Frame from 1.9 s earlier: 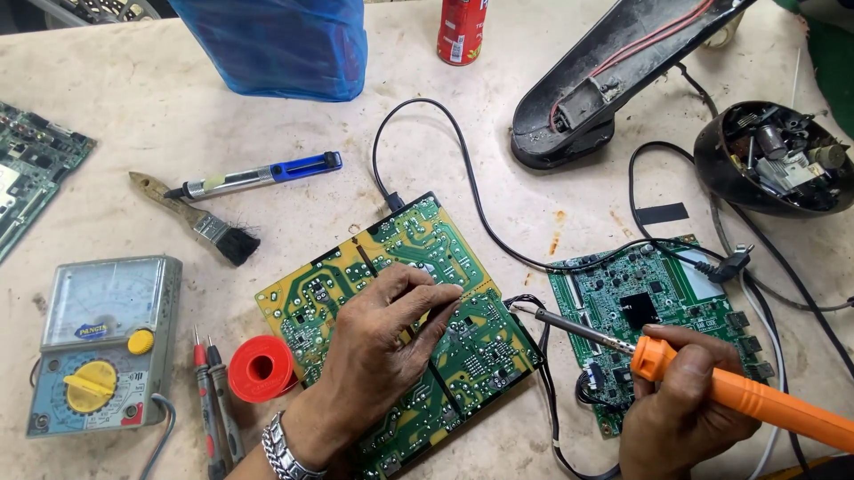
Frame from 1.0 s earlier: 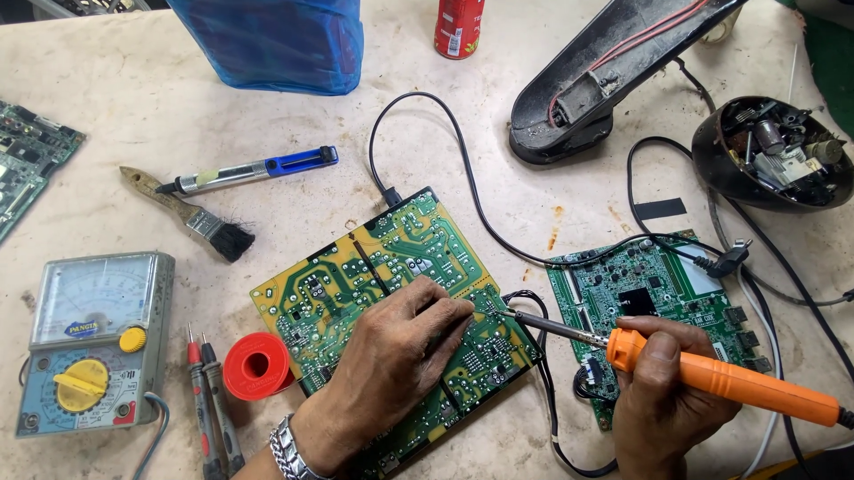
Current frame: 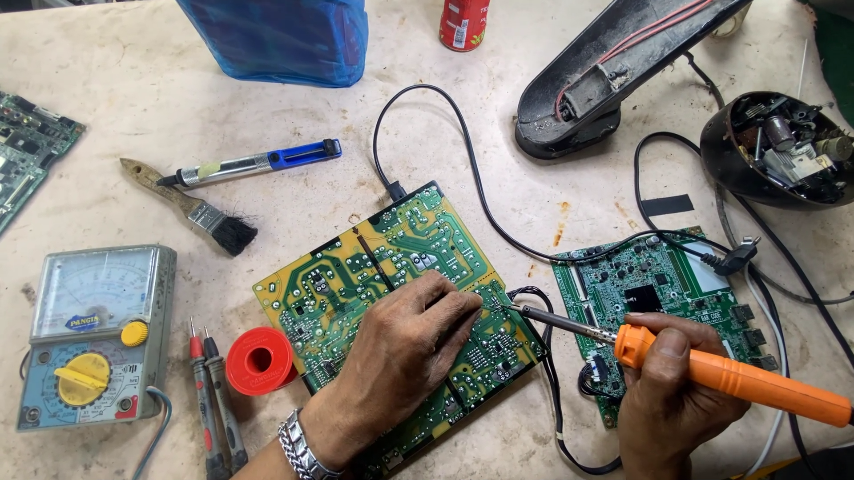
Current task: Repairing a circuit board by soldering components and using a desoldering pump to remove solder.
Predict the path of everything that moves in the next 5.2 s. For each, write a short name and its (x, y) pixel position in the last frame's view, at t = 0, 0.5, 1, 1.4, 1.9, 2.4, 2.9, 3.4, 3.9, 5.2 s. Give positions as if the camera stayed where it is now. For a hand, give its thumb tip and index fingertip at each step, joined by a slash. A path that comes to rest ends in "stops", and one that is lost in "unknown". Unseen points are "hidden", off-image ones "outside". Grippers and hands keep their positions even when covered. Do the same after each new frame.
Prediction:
orange-handled soldering iron: (675, 360) (674, 361) (672, 361) (677, 369) (677, 374) (674, 368) (678, 374) (661, 399) stops
right hand: (672, 335)/(638, 325) (668, 335)/(637, 327) (668, 333)/(637, 326) (672, 343)/(641, 327) (675, 347)/(646, 333) (669, 341)/(639, 328) (676, 350)/(651, 334) (655, 375)/(639, 347) stops

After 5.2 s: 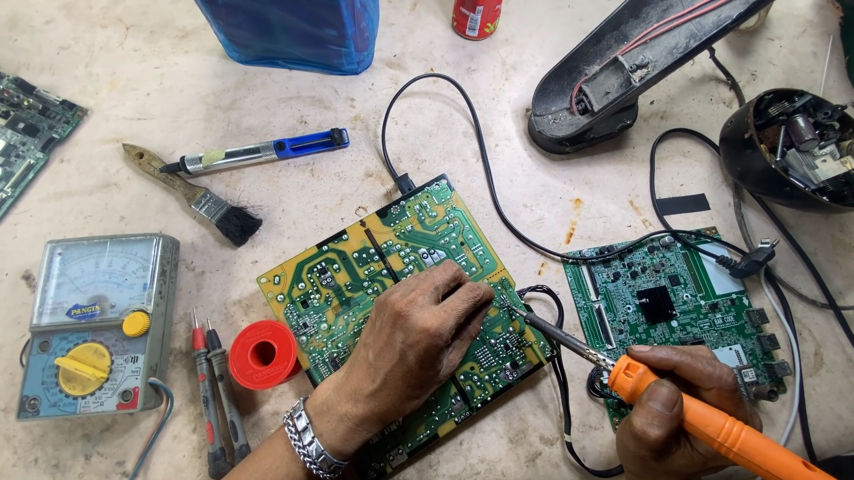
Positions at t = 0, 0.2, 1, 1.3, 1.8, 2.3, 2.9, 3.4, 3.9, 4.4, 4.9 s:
orange-handled soldering iron: (671, 403) (671, 402) (703, 400) (692, 390) (686, 386) (682, 382) (679, 385) (688, 390) (682, 387) (682, 386) (696, 396)
right hand: (667, 378)/(650, 349) (668, 377)/(650, 348) (695, 373)/(678, 348) (690, 363)/(665, 343) (683, 359)/(658, 340) (677, 358)/(652, 339) (673, 359)/(652, 341) (687, 362)/(662, 346) (679, 360)/(657, 342) (677, 361)/(654, 343) (687, 364)/(661, 347)

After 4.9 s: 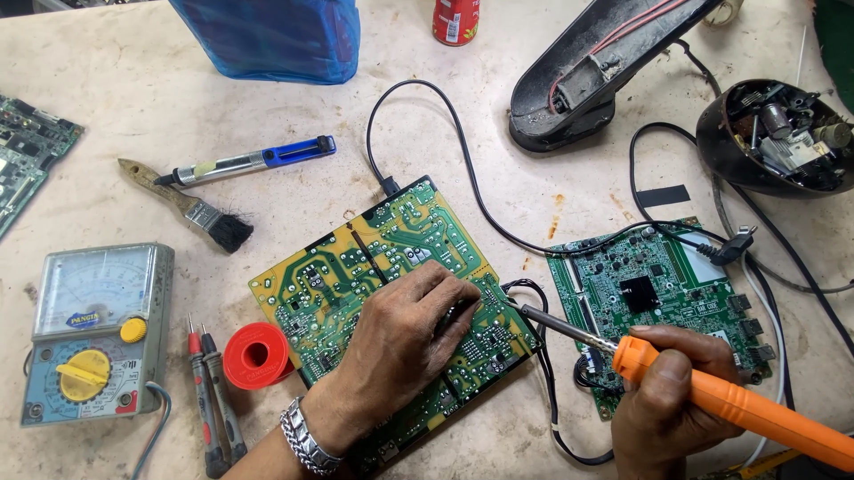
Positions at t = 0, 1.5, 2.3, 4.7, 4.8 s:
orange-handled soldering iron: (678, 380) (667, 374) (666, 374) (669, 425) (651, 415)
right hand: (667, 349)/(644, 335) (659, 347)/(639, 334) (658, 348)/(638, 334) (668, 404)/(652, 370) (652, 389)/(634, 356)

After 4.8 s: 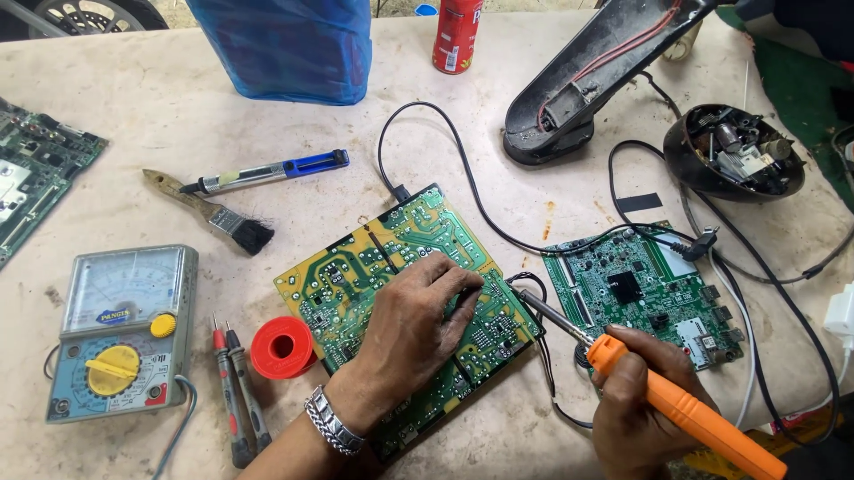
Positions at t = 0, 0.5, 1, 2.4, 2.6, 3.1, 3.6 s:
orange-handled soldering iron: (640, 379) (624, 374) (620, 371) (619, 370) (620, 371) (632, 364) (650, 371)
right hand: (640, 356)/(623, 330) (629, 351)/(613, 325) (623, 349)/(611, 321) (621, 348)/(608, 326) (623, 348)/(609, 326) (629, 341)/(611, 325) (653, 349)/(628, 331)

